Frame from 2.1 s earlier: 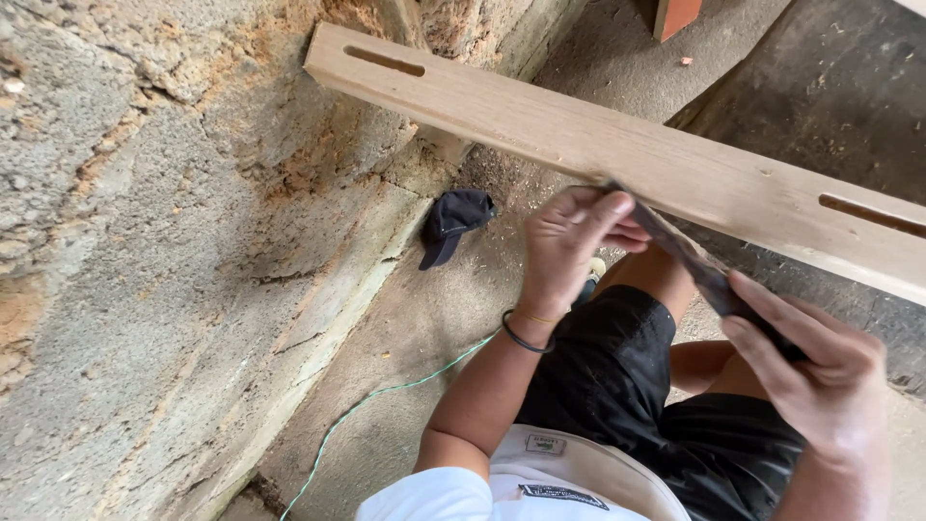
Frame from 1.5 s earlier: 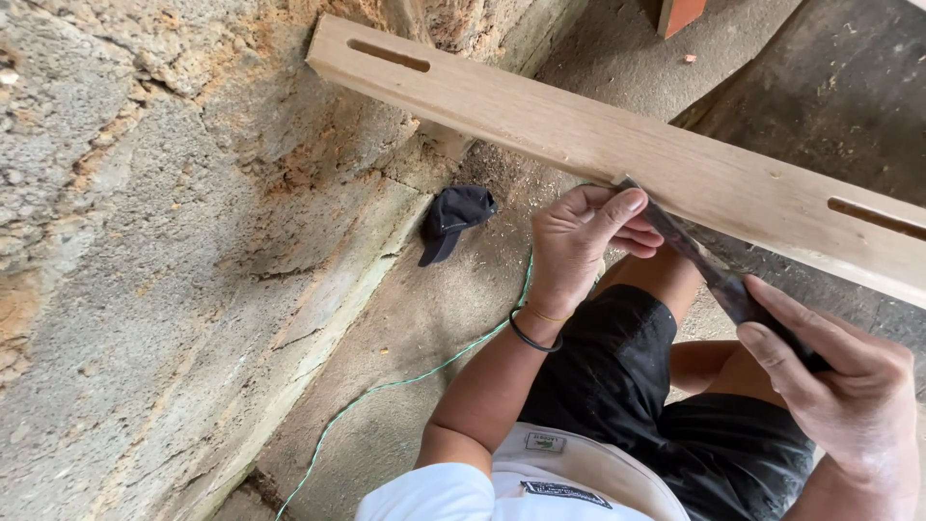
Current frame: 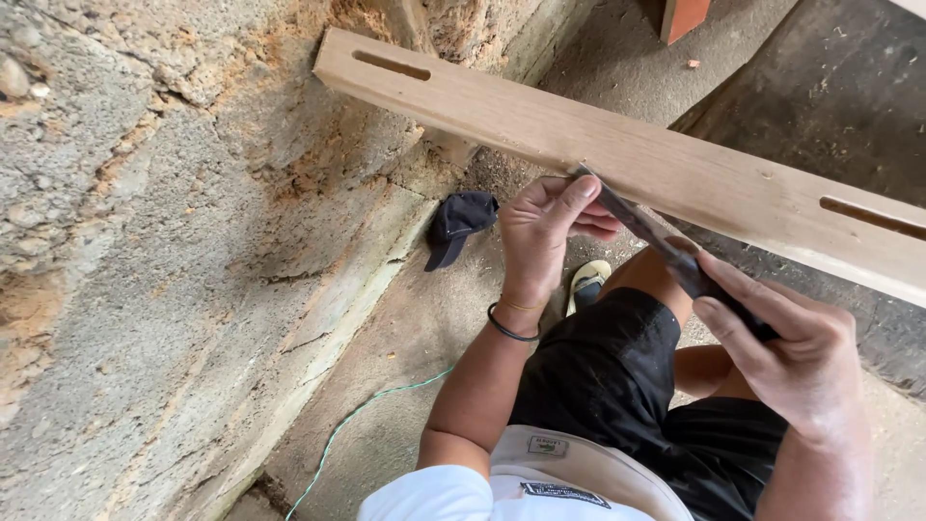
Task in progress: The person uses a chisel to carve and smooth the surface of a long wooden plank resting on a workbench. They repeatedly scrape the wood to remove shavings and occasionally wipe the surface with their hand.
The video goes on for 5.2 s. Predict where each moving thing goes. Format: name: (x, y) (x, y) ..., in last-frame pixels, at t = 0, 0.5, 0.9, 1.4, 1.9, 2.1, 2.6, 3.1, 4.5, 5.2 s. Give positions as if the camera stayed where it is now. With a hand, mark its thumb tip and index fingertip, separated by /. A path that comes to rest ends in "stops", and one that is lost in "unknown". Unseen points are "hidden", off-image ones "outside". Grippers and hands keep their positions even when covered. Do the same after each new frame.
chisel with dark handle: (677, 260) (680, 266) (654, 257) (620, 241) (605, 237) (600, 234) (541, 205) (544, 213) (561, 228) (601, 241)
left hand: (591, 183)/(595, 194) (591, 188)/(598, 197) (569, 180)/(576, 190) (532, 169)/(541, 179) (520, 165)/(530, 172) (514, 163)/(526, 172) (458, 141)/(471, 148) (462, 145)/(478, 153) (481, 158)/(495, 163) (529, 176)/(537, 184)
right hand: (700, 308)/(710, 261) (700, 314)/(712, 266) (679, 302)/(688, 257) (646, 287)/(650, 241) (634, 284)/(639, 237) (631, 279)/(632, 232) (567, 245)/(567, 205) (581, 256)/(583, 211) (593, 278)/(597, 230) (627, 292)/(640, 248)

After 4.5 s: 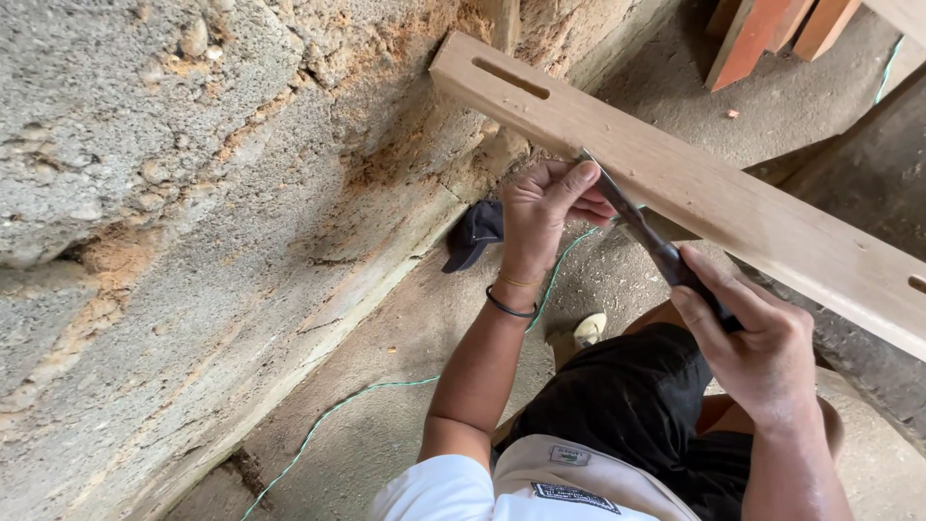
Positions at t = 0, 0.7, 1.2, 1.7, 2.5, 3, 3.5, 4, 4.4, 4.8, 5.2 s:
chisel with dark handle: (660, 249) (693, 267) (714, 284) (714, 282) (690, 261) (790, 335) (800, 339) (793, 330) (778, 320) (724, 284) (763, 325)
left hand: (594, 170)/(602, 177) (635, 194)/(635, 203) (654, 202)/(654, 210) (657, 199)/(653, 212) (628, 174)/(630, 183) (733, 248)/(732, 251) (734, 247)/(728, 258) (719, 234)/(708, 245) (705, 225)/(694, 236) (653, 203)/(652, 211) (607, 206)/(606, 213)
right hand: (680, 301)/(695, 256) (709, 319)/(729, 279) (730, 337)/(750, 292) (734, 337)/(753, 289) (706, 311)/(725, 266) (796, 382)/(823, 346) (818, 387)/(836, 349) (810, 374)/(825, 331) (799, 366)/(816, 325) (753, 331)/(757, 287) (784, 377)/(796, 330)

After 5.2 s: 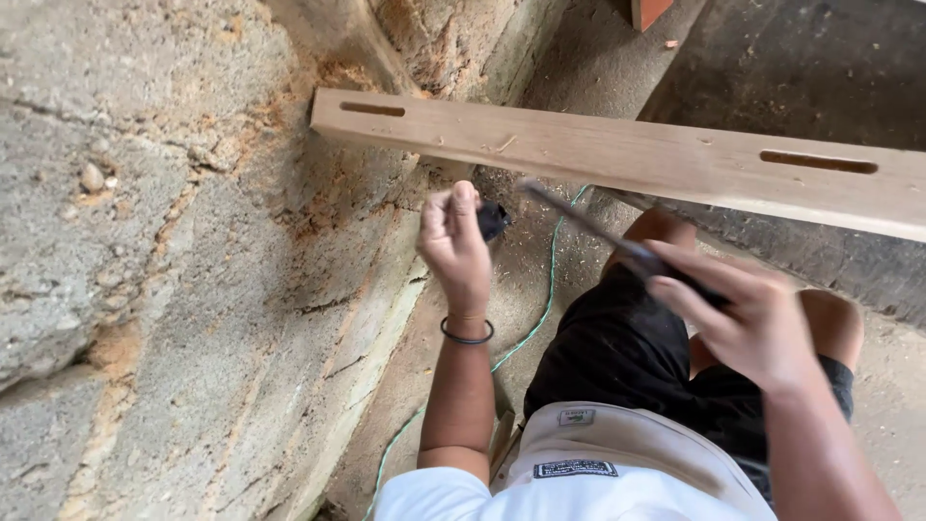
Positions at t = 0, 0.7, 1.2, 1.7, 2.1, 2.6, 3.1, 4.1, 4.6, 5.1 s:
chisel with dark handle: (628, 250) outside outside outside outside hidden hidden outside outside outside
long wooden plank with slots: (651, 159) (651, 159) (755, 176) (769, 201) (729, 218) (765, 176) (811, 143) (800, 231) (836, 234) (830, 229)
left hand: (464, 193)/(471, 198) (790, 325)/(783, 272) outside outside (864, 325)/outside outside outside outside outside outside
right hand: (658, 292)/(658, 245) outside outside outside outside unknown

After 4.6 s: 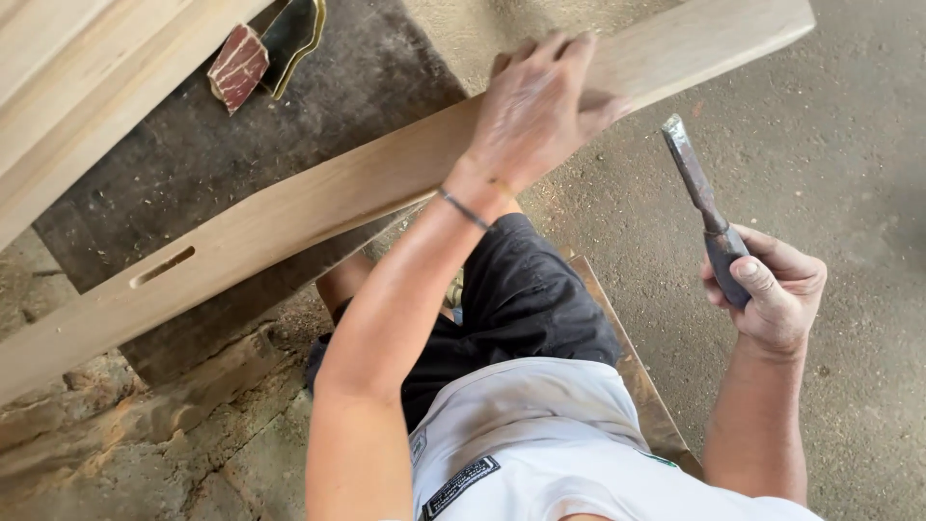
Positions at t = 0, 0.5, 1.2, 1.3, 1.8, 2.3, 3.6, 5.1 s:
chisel with dark handle: (713, 220) (705, 214) (544, 216) (542, 218) (519, 219) (520, 214) (516, 213) (441, 238)
long wooden plank with slots: (379, 174) (363, 183) (320, 207) stops
left hand: (622, 100)/(588, 44) (480, 174)/(446, 102) (448, 231)/(454, 205) (442, 215)/(451, 205) (423, 201)/(442, 206) (417, 202)/(436, 207) (379, 233)/(385, 218) (352, 234)/(365, 238)
right hand: (738, 265)/(728, 231) (728, 259)/(716, 226) (578, 242)/(575, 210) (573, 244)/(569, 214) (565, 230)/(556, 204) (579, 226)/(564, 197) (605, 218)/(587, 193) (486, 254)/(478, 222)

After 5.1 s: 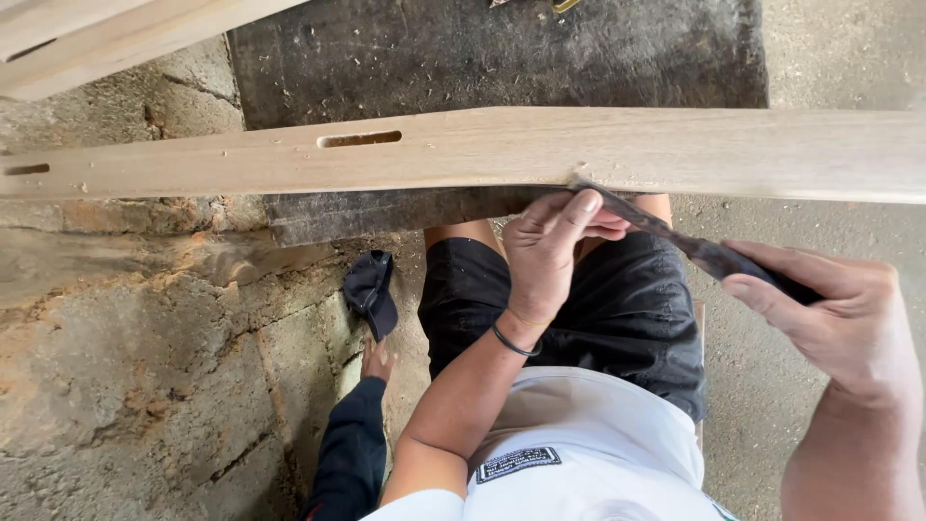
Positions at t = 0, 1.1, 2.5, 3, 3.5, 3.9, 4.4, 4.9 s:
chisel with dark handle: (692, 247) (686, 250) (602, 237) (757, 262) (777, 262) (769, 261) (791, 262) (788, 253)
left hand: (592, 199)/(598, 208) (585, 201)/(596, 211) (511, 200)/(520, 201) (665, 207)/(670, 211) (685, 197)/(697, 217) (677, 196)/(686, 221) (694, 206)/(705, 216) (687, 200)/(696, 213)
right hand: (731, 286)/(733, 248) (725, 277)/(731, 241) (637, 268)/(641, 231) (783, 297)/(792, 260) (799, 307)/(809, 262) (791, 306)/(793, 266) (817, 287)/(824, 263) (819, 269)/(822, 248)

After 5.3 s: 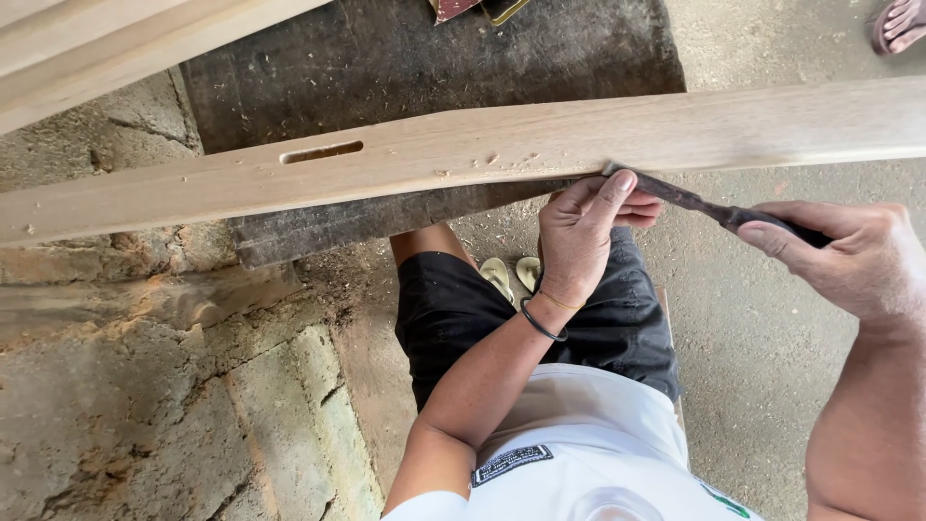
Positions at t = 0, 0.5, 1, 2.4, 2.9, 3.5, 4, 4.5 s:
chisel with dark handle: (721, 214) (709, 211) (686, 210) (648, 204) (636, 206) (621, 207) (584, 207) (625, 221)
left hand: (627, 178)/(639, 187) (613, 177)/(623, 189) (590, 178)/(603, 189) (556, 186)/(569, 191) (547, 187)/(559, 193) (532, 188)/(546, 199) (493, 191)/(508, 197) (543, 189)/(562, 198)
right hand: (749, 225)/(751, 215) (737, 220)/(743, 215) (717, 223)/(722, 210) (673, 218)/(687, 200) (662, 220)/(679, 203) (648, 219)/(661, 204) (612, 220)/(626, 203) (655, 242)/(645, 214)

